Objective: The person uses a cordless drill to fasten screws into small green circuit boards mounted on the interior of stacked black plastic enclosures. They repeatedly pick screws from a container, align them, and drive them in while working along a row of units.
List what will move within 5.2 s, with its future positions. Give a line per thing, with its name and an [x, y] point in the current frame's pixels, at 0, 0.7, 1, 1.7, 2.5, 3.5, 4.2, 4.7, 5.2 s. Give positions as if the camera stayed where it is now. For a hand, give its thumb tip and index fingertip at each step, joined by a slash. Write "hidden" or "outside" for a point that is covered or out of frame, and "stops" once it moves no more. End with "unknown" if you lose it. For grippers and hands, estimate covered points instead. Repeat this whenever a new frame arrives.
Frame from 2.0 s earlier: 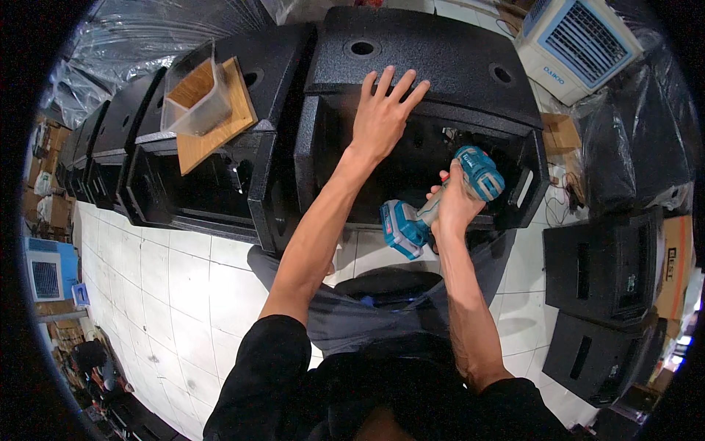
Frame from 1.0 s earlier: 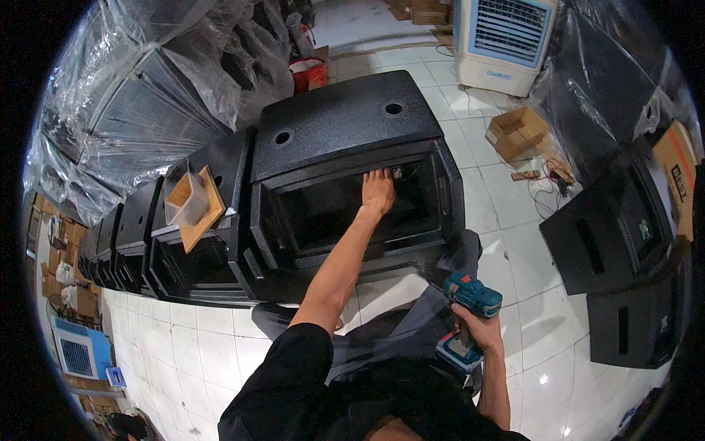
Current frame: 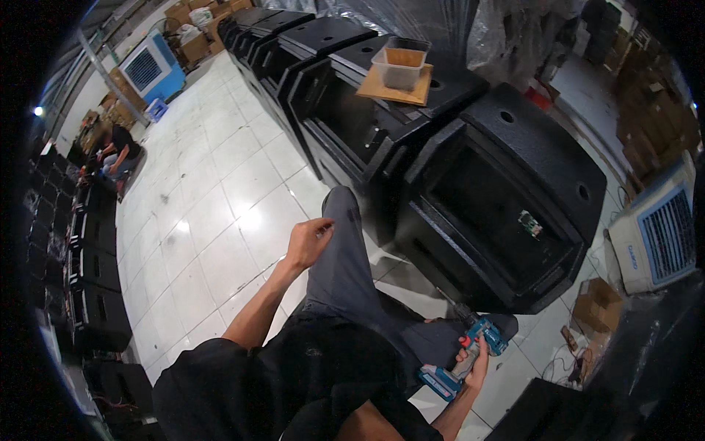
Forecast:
teal cordless drill: [471, 348] [456, 345] [426, 333] [358, 290] [323, 256] [302, 207] [295, 203] [295, 203] [296, 214]
small black screw: hidden hidden hidden hidden hidden [317, 136] [313, 132] [314, 132] [330, 143]
left hand: [333, 232]/[334, 223] [306, 133]/[303, 124] [298, 100]/[290, 84] [312, 71]/[314, 67] [425, 83]/[434, 86] [310, 130]/[319, 130] [309, 127]/[316, 128] [310, 128]/[318, 129] [363, 129]/[363, 133]
right hand: [485, 336]/[475, 336] [464, 333]/[456, 335] [434, 322]/[430, 325] [368, 280]/[363, 283] [330, 245]/[328, 249] [292, 204]/[307, 200] [284, 200]/[300, 198] [285, 197]/[300, 195] [295, 203]/[302, 204]

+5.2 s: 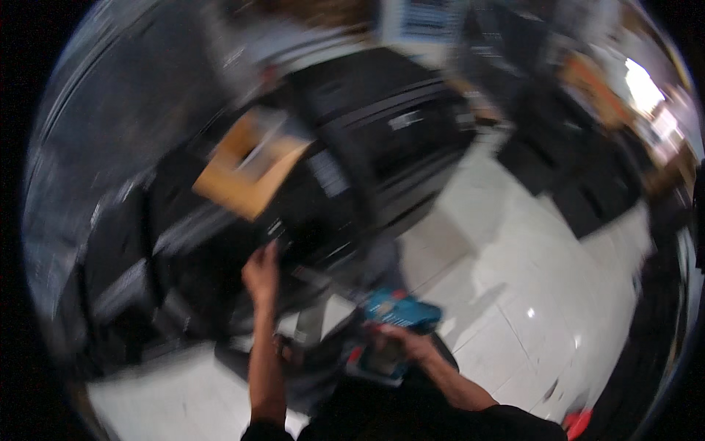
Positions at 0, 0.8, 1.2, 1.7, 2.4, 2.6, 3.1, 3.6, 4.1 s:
teal cordless drill: [393, 323] [423, 300] [419, 302] [427, 302] [427, 296] [428, 296] [412, 288] [351, 253] [332, 239]
small green circuit board: [274, 230] [285, 248] [282, 265] [282, 225] [291, 240] [289, 243] [291, 213] [292, 198] [297, 198]
small black screw: [297, 281] [326, 254] [323, 259] [332, 255] [335, 250] [341, 253] [330, 228] hidden hidden
left hand: [272, 244]/[270, 250] [279, 262]/[275, 250] [278, 280]/[274, 265] [282, 250]/[279, 242] [297, 246]/[287, 247] [295, 250]/[284, 247] [293, 224]/[286, 210] [286, 210]/[285, 195] [291, 211]/[292, 195]
right hand: [382, 324]/[375, 321] [421, 305]/[408, 301] [418, 305]/[403, 303] [423, 304]/[414, 296] [424, 299]/[415, 292] [423, 301]/[413, 295] [407, 290]/[394, 290] [342, 244]/[337, 241] [324, 222]/[317, 229]

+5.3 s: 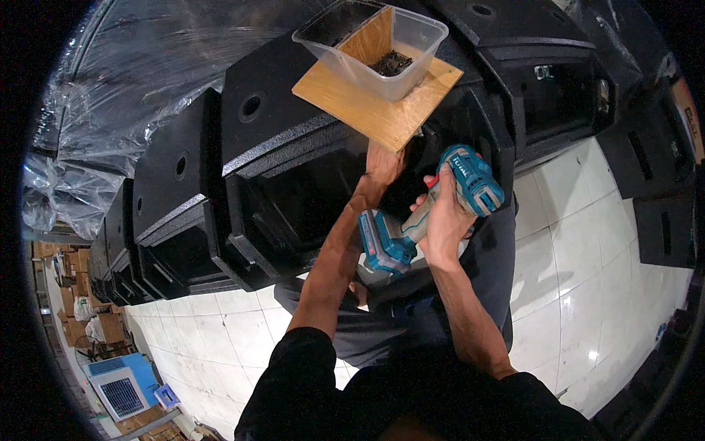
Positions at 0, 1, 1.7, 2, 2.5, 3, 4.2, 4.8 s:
teal cordless drill: [446, 196] [447, 196] [444, 190] [445, 189] [458, 207] [498, 281] [515, 311] [507, 316]
left hand: [400, 148]/[409, 123] [409, 145]/[411, 127] [403, 144]/[405, 134] [402, 146]/[407, 131] [398, 151]/[404, 126] [437, 138]/[439, 111] [348, 184]/[356, 183] [374, 230]/[387, 224]
right hand: [445, 170]/[443, 171] [445, 167]/[440, 169] [439, 161]/[438, 164] [439, 160]/[438, 163] [454, 182]/[449, 183] [485, 281]/[481, 278] [503, 319]/[497, 304] [497, 328]/[491, 300]

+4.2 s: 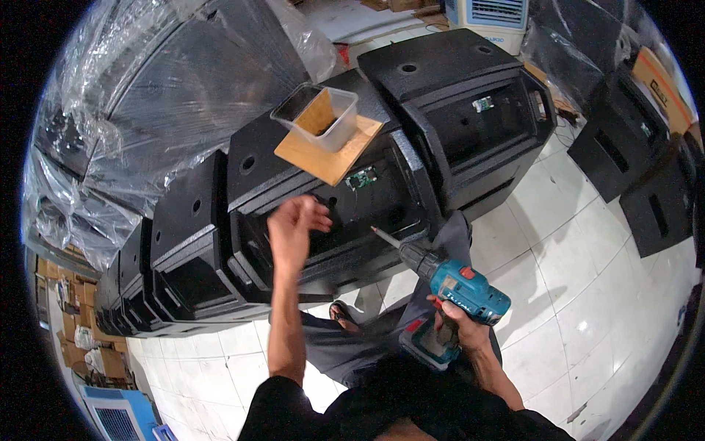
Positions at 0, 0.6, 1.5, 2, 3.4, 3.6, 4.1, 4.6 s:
teal cordless drill: [457, 298] [447, 300] [430, 290] [368, 246] [366, 235] stops
left hand: [309, 200]/[317, 202] [334, 238]/[344, 234] [335, 224]/[343, 228] [351, 184]/[360, 185] stops
right hand: [444, 304]/[441, 294] [436, 309]/[432, 289] [422, 289]/[417, 280] [363, 232]/[358, 233] [360, 218]/[359, 221] [356, 216]/[357, 219] stops

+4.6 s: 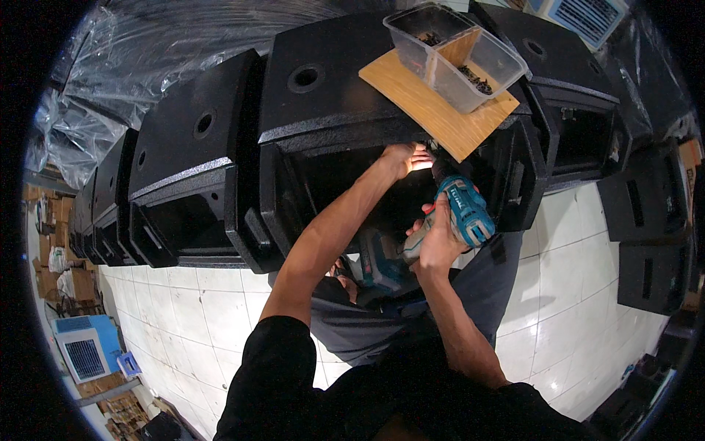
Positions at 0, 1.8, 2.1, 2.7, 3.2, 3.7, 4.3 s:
teal cordless drill: [446, 223] [452, 212] [450, 206] [451, 202] [450, 202] [451, 199] [504, 302]
left hand: [414, 142]/[424, 147] [475, 241]/[447, 173] [473, 234]/[445, 168] [474, 233]/[446, 167] [473, 233]/[447, 166] [468, 227]/[442, 165] [426, 161]/[420, 131]
right hand: [443, 196]/[437, 203] [444, 202]/[452, 192] [441, 197]/[450, 188] [440, 195]/[448, 188] [437, 192]/[445, 186] [437, 185]/[443, 179] [493, 302]/[496, 294]

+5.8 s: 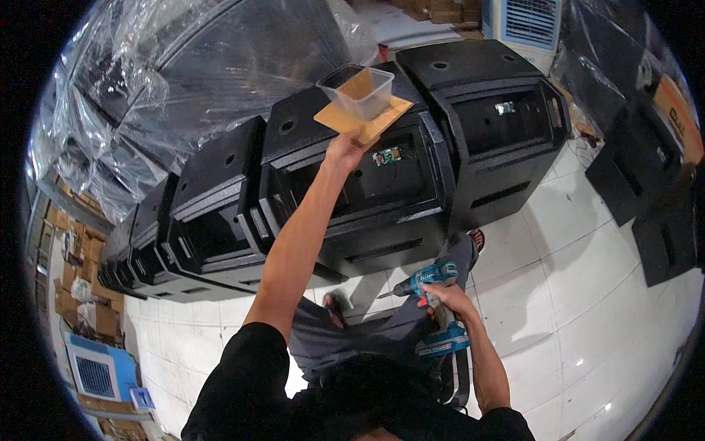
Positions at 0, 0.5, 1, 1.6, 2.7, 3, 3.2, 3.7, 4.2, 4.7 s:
teal cordless drill: [435, 293] [420, 313] [399, 324] [356, 324] [298, 319] [299, 321] [307, 323] [309, 332] [271, 349] [261, 342]
square wooden board: [363, 116] [305, 121] [208, 175] [209, 184] stops
clear plastic screw container: [357, 92] [297, 98] [199, 158] [198, 170] stops
left hand: [356, 126]/[358, 122] [296, 134]/[305, 128] [212, 184]/[213, 178] [214, 190]/[219, 199] [222, 170]/[223, 158] [218, 162]/[222, 157] [212, 160]/[214, 159] [198, 237]/[205, 244] [223, 287]/[230, 286] [213, 288]/[217, 288]
right hand: [426, 286]/[422, 291] [410, 304]/[412, 311] [395, 310]/[397, 317] [353, 312]/[354, 318] [288, 307]/[292, 312] [288, 308]/[293, 313] [296, 309]/[302, 314] [296, 314]/[301, 318] [260, 353]/[272, 342] [251, 349]/[266, 336]

